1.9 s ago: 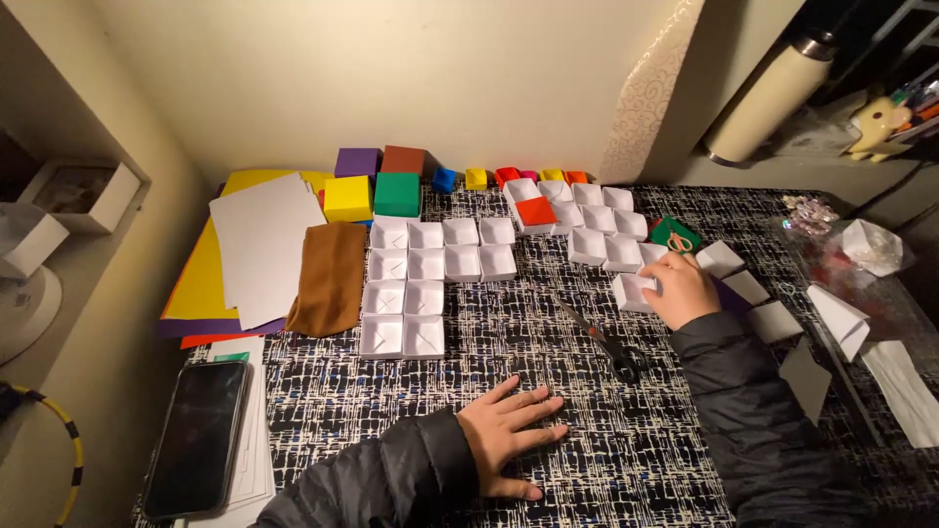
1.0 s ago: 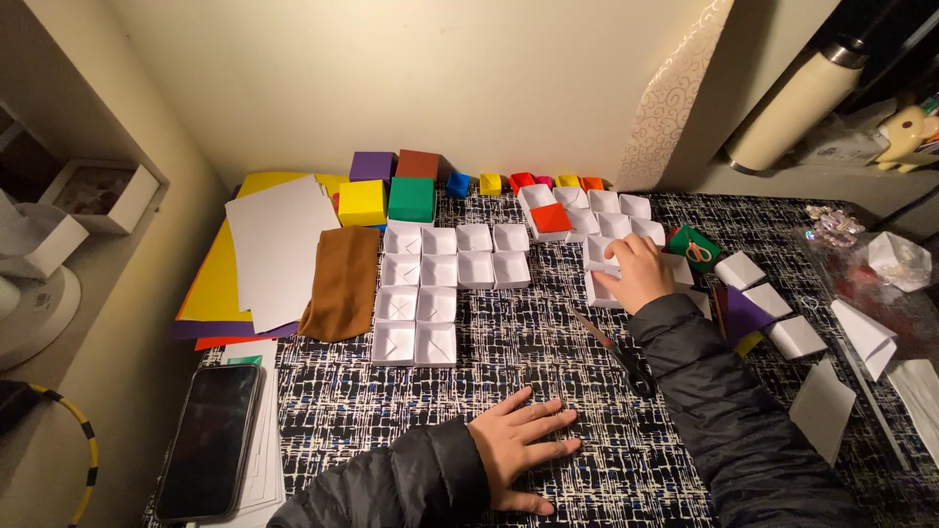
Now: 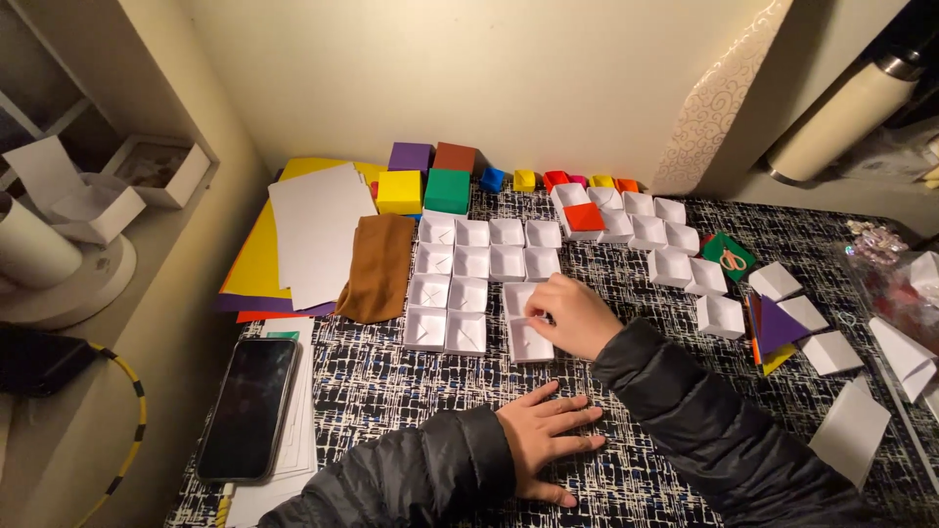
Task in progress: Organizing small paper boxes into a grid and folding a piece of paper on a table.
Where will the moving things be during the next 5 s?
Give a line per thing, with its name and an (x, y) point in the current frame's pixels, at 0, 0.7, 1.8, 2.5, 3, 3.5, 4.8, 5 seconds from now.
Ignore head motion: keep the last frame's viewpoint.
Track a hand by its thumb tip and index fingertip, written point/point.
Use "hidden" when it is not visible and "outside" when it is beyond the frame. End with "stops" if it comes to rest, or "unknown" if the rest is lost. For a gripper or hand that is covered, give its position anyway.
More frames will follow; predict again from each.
open white paper box: (530, 342) (505, 334) stops
open white paper box: (706, 277) (706, 277) (707, 277) (706, 275) (678, 275) (547, 299) stops
open white paper box: (719, 315) (719, 315) (708, 311) (704, 307) (680, 315) (553, 338) (548, 333) (548, 333)
right hand: (529, 318)/(533, 319) (503, 316)/(506, 309) (699, 296)/(702, 288) (701, 292)/(707, 293) (687, 299)/(688, 292) (555, 316)/(557, 315) (690, 263)/(690, 241) (690, 262)/(688, 242)

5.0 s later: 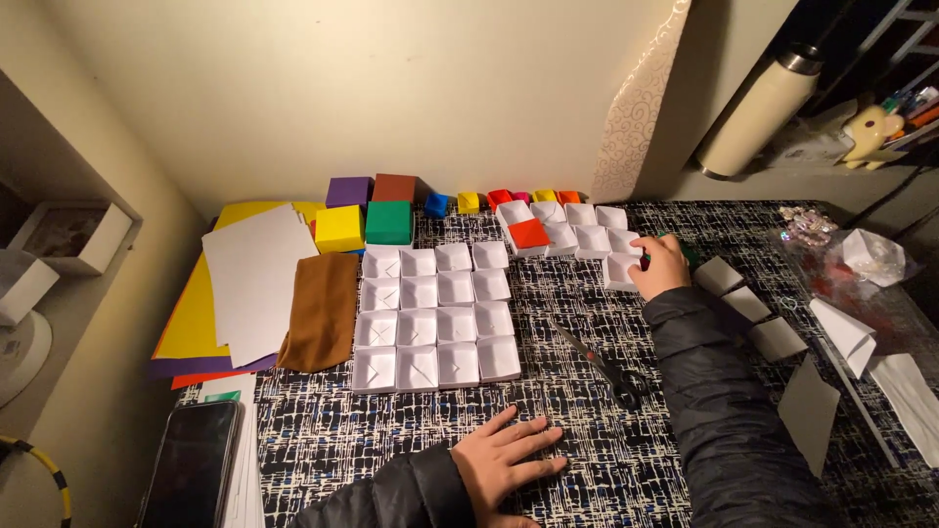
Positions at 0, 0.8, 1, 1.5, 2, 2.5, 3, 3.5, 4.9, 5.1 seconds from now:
open white paper box: (622, 271) (624, 273) (625, 276) (541, 306) (541, 353) stops
open white paper box: (624, 242) (625, 244) (627, 242) (533, 273) (532, 315) stops
red folded paper: (528, 233) (528, 233) (528, 233) (528, 233) (528, 233) (528, 233) (528, 232) (553, 217) (724, 324) (724, 324)
right hand: (636, 266)/(632, 246) (625, 260)/(628, 263) (629, 260)/(630, 259) (537, 289)/(537, 289) (536, 331)/(537, 332) (532, 335)/(525, 318) (519, 251)/(531, 232) (564, 212)/(564, 219) (681, 264)/(681, 266) (605, 242)/(592, 239)

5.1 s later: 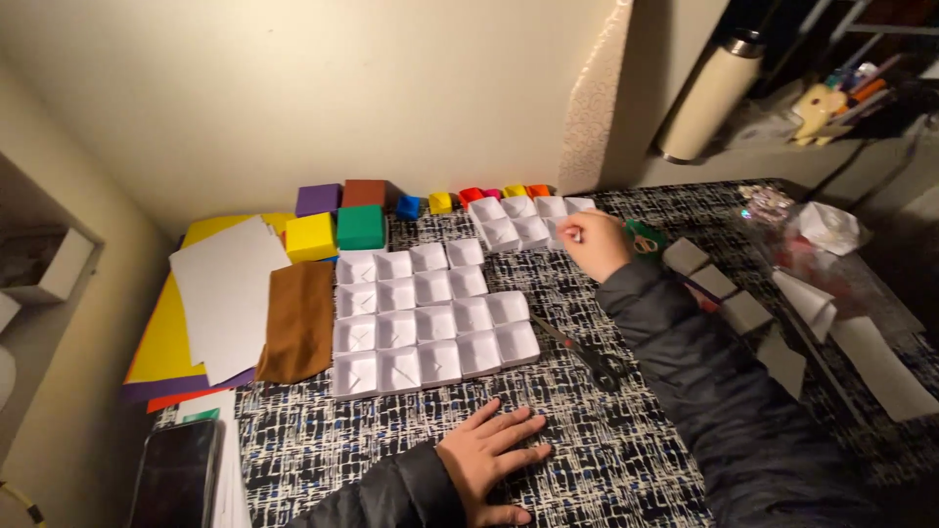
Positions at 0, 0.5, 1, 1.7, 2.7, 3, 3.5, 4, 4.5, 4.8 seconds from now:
open white paper box: (486, 211) (484, 211) (501, 230) (491, 250) stops
open white paper box: (499, 236) (496, 237) (510, 258) (501, 278) stops
open white paper box: (518, 208) hidden hidden hidden (529, 226) (529, 246) stops
open white paper box: (531, 232) hidden hidden hidden (541, 254) (539, 276) stops
open white paper box: (550, 207) (550, 207) (550, 207) (550, 207) (550, 207) (550, 207) (550, 207) (549, 210) (554, 208) (577, 242)
open white paper box: (563, 231) (563, 231) (563, 231) (563, 231) hidden hidden hidden (558, 236) (557, 236) (587, 278)
left hand: (526, 524)/(553, 445) (520, 494)/(550, 446) (521, 517)/(550, 445) (522, 516)/(551, 446) (522, 515)/(552, 445) (526, 523)/(551, 445) (525, 518)/(550, 446) (523, 495)/(552, 446) (520, 517)/(552, 446) (530, 522)/(553, 446)
right hand: (572, 232)/(560, 230) (495, 221)/(493, 222) (508, 237)/(511, 244) (497, 256)/(494, 267) (540, 233)/(540, 242) (543, 251)/(538, 263) (540, 235)/(535, 230) (555, 221)/(549, 217) (554, 216)/(553, 223) (579, 258)/(578, 261)

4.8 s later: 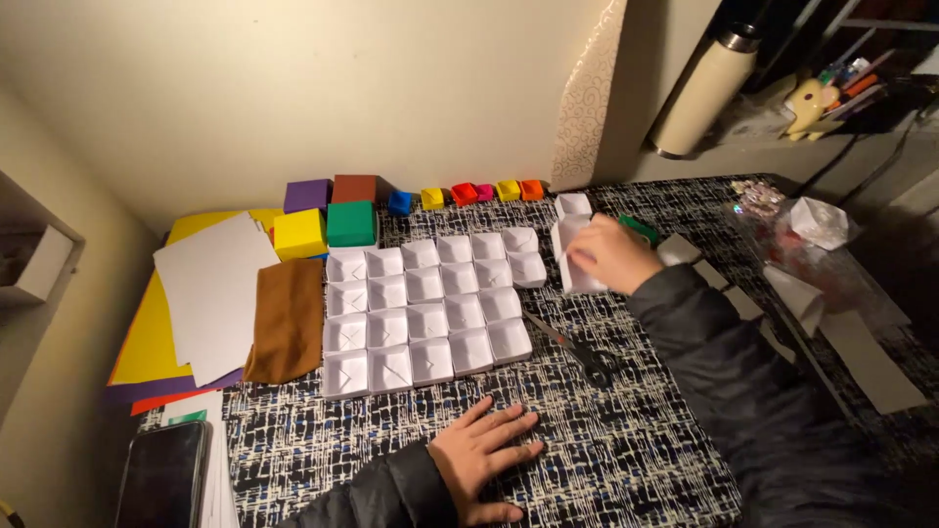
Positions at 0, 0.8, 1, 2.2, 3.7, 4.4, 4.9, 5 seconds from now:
open white paper box: (571, 238) (535, 298) stops
open white paper box: (581, 274) (545, 335) stops
flat-topped white paper box: (741, 304) (741, 304) (741, 304) (741, 304) (606, 270) (557, 232) stops
black scissors: (577, 351) (577, 351) (577, 351) (614, 356) (643, 365) stops
left hand: (522, 520)/(545, 443) (525, 521)/(548, 445) (527, 521)/(549, 445) (547, 375)/(563, 328) (571, 515)/(582, 456) (567, 513)/(580, 455) (562, 486)/(579, 456) (563, 489)/(581, 456)
right hand: (573, 254)/(572, 257) (534, 319)/(535, 313) (571, 322)/(568, 304) (627, 381)/(624, 356) (609, 273)/(609, 249) (541, 237)/(566, 225) (589, 215)/(582, 218) (590, 214)/(585, 213)

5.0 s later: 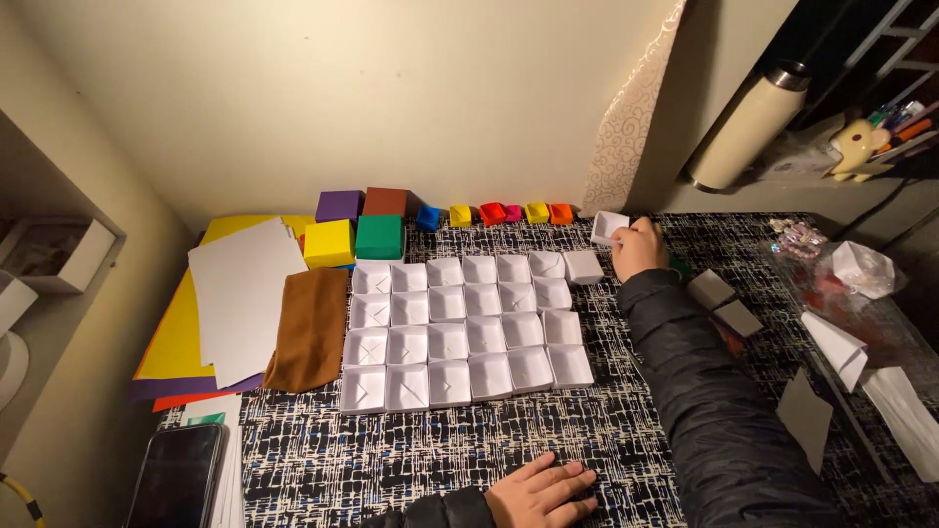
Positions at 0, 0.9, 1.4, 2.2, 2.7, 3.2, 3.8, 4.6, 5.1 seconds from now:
open white paper box: (609, 229) (586, 294) stops
flat-topped white paper box: (710, 289) (710, 289) (710, 289) (705, 286) (702, 283) (649, 301) (598, 325) stops
flat-topped white paper box: (738, 318) (738, 318) (731, 314) (723, 306) (716, 307) (666, 342) (605, 364) stops
right hand: (618, 243)/(612, 242) (598, 308)/(595, 303) (739, 303)/(751, 289) (707, 307)/(729, 276) (698, 300)/(719, 271) (643, 324)/(662, 288) (585, 333)/(613, 322) (628, 306)/(626, 282) (614, 254)/(599, 246)

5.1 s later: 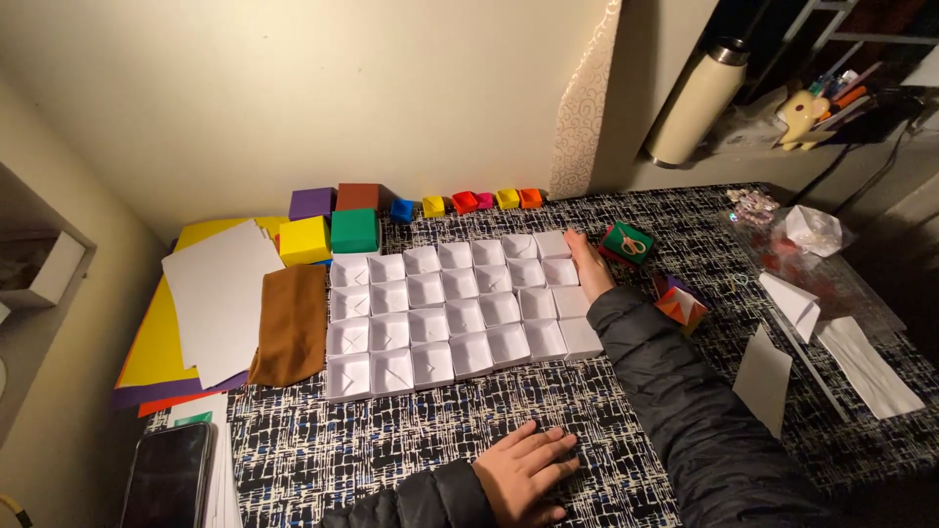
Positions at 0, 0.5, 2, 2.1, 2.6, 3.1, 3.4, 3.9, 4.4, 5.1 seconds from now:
red folded paper: (679, 307) (679, 307) (679, 307) (679, 307) (679, 307) (679, 307) (678, 303) (672, 308) (688, 303) (644, 235)
left hand: (564, 518)/(578, 459) (562, 518)/(578, 459) (566, 482)/(581, 458) (563, 477)/(581, 459) (564, 470)/(581, 460) (565, 515)/(578, 461) stops
right hand: (582, 234)/(569, 228) (579, 249)/(571, 231) (448, 278)/(453, 250) (433, 272)/(438, 241) (363, 310)/(354, 277) (532, 280)/(532, 250) (668, 307)/(681, 267) (662, 317)/(669, 284) (683, 306)/(674, 292) (642, 239)/(649, 225)

